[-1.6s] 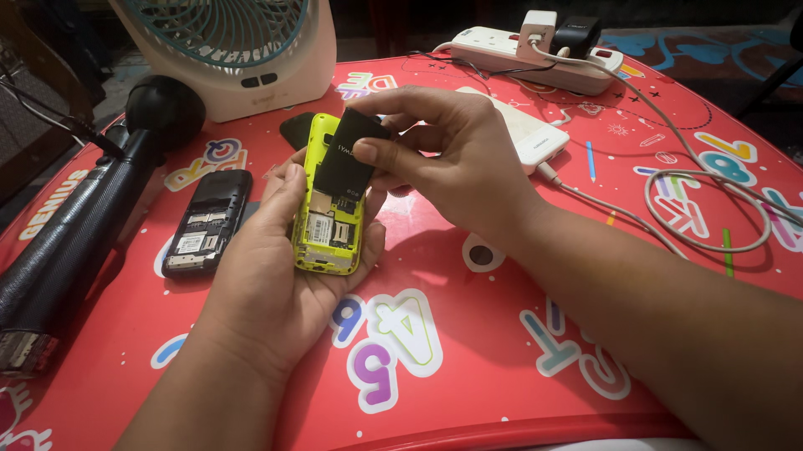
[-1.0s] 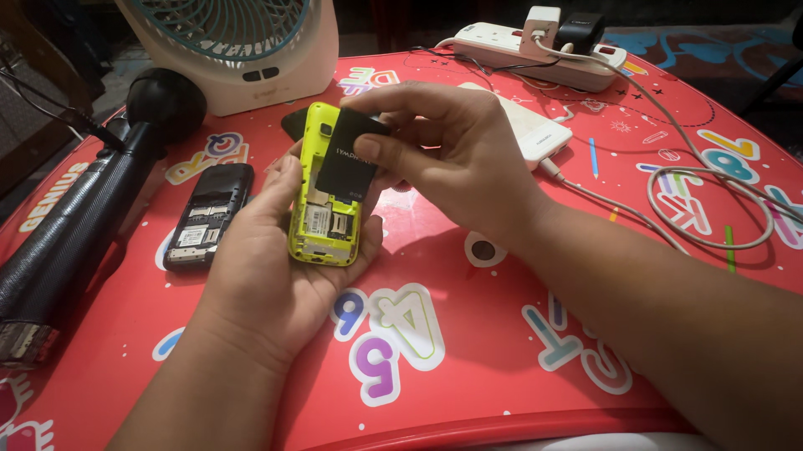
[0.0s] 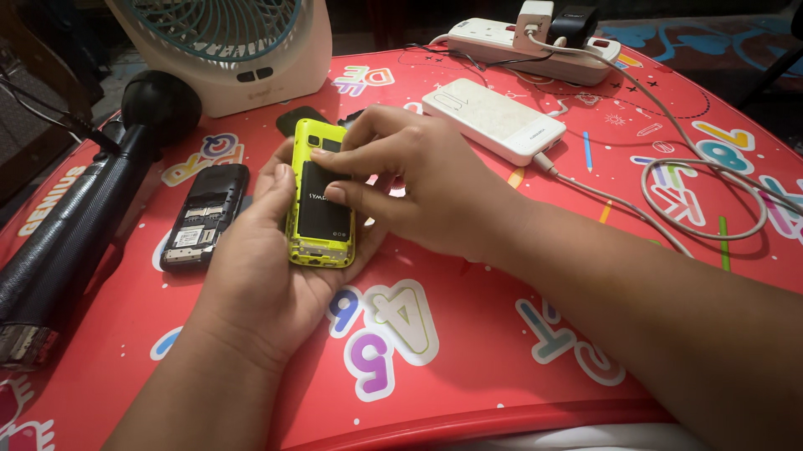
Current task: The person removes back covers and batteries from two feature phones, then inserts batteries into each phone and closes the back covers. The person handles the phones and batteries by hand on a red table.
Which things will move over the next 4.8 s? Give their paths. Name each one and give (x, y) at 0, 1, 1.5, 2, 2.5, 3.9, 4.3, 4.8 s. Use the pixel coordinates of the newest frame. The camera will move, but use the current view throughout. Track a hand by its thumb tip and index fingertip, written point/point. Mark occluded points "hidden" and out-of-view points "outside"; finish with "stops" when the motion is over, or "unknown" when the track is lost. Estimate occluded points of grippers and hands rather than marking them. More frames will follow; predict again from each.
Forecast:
yellow-green feature phone: (321, 193) (316, 186) (315, 165) (322, 171) (328, 175) (357, 215) (358, 216) (378, 228)
black Symphony battery: (325, 203) (316, 200) (321, 200) (329, 206) (336, 201) (361, 227) (362, 222) (382, 224)
black Symphony battery: (247, 213) (247, 213) (247, 213) (247, 213) (247, 213) (247, 213) (291, 222) (282, 189)
left hand: (280, 170)/(312, 136) (295, 164)/(325, 156) (301, 146)/(329, 131) (312, 151)/(340, 139) (299, 151)/(342, 141) (256, 259)/(261, 184) (308, 258)/(276, 206) (290, 191)/(266, 167)
right hand: (336, 197)/(314, 163) (325, 178)/(336, 76) (331, 163)/(302, 156) (337, 169)/(311, 173) (345, 149)/(321, 172) (336, 198)/(334, 183) (343, 195)/(345, 170) (330, 183)/(333, 160)

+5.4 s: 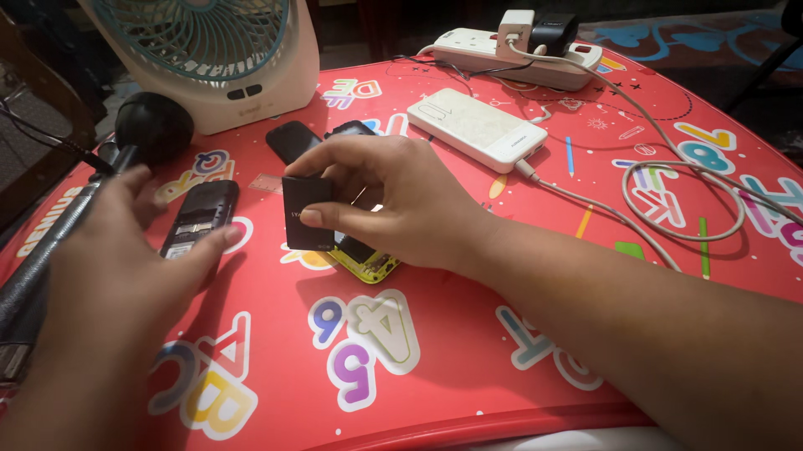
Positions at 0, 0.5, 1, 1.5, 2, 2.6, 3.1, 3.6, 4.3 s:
black feature phone: (198, 225) (195, 209) (242, 174) (284, 183) (300, 180) (282, 185) (279, 184) (281, 185) (198, 181)
black Symphony battery: (309, 213) (308, 209) (290, 175) (293, 175) (290, 215) (301, 186) (285, 216) (283, 223) (198, 211)
dark blue-grey phone back cover: (353, 130) (353, 130) (353, 130) (353, 130) (353, 130) (353, 130) (353, 130) (353, 130) (371, 156)
left hand: (236, 227)/(134, 170) (222, 249)/(168, 226) (248, 177)/(263, 150) (226, 180)/(291, 174) (222, 163)/(305, 168) (235, 175)/(302, 180) (233, 173)/(305, 175) (261, 182)/(288, 163) (170, 162)/(173, 152)
right hand: (309, 220)/(295, 176) (308, 217)/(293, 172) (306, 178)/(298, 133) (311, 175)/(296, 122) (304, 210)/(288, 168) (310, 189)/(318, 148) (303, 208)/(288, 167) (336, 213)/(268, 190) (350, 163)/(331, 143)

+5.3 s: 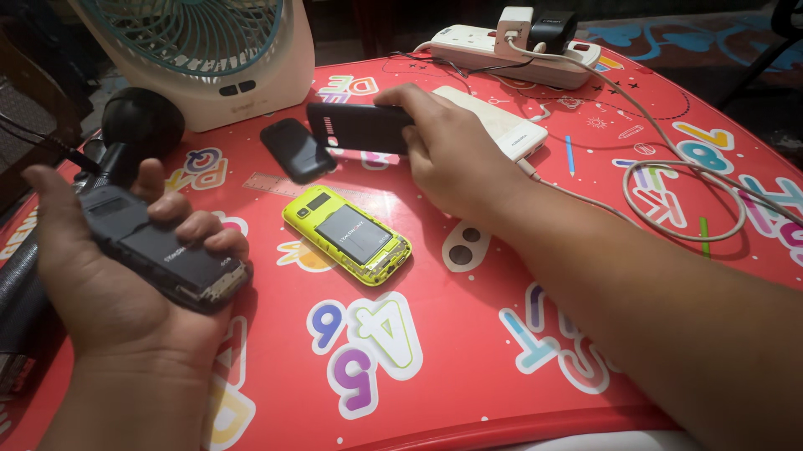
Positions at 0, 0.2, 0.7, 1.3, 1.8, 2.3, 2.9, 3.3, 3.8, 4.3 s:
black feature phone: (163, 247) (155, 249) (187, 229) (201, 216) (197, 239) (203, 234) (226, 237) (214, 236) (207, 239) (214, 240)
dark blue-grey phone back cover: (361, 128) (355, 116) (222, 185) (209, 194) (205, 224) (209, 226) (230, 231) (219, 230) (212, 233) (220, 234)
left hand: (13, 173)/(148, 177) outside/(139, 216) (53, 168)/(162, 166) (251, 200)/(216, 143) (158, 179)/(186, 144) (58, 146)/(191, 160) (142, 167)/(203, 179) (162, 153)/(206, 173) (125, 150)/(190, 169) (66, 157)/(188, 163)
right hand: (408, 127)/(386, 103) (396, 131)/(377, 96) (286, 231)/(270, 179) (298, 278)/(236, 177) (295, 304)/(224, 210) (294, 307)/(230, 211) (274, 319)/(231, 221) (275, 312)/(235, 223) (271, 319)/(230, 230) (269, 327)/(219, 245)

